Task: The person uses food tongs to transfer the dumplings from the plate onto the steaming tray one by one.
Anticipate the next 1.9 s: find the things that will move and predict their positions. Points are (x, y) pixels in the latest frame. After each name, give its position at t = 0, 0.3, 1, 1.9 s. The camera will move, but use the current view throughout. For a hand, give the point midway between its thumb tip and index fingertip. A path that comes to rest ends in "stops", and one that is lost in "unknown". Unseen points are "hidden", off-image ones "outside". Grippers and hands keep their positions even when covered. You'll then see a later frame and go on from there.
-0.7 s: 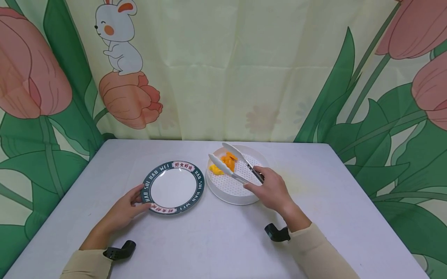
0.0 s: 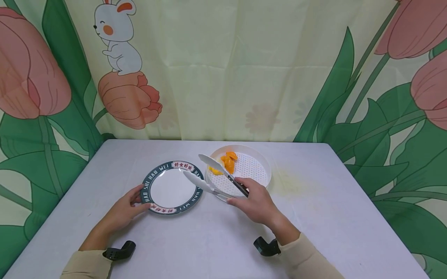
metal food tongs: (220, 183) (210, 194) (201, 204) (201, 204)
right hand: (232, 190) (222, 199) (214, 211) (214, 214)

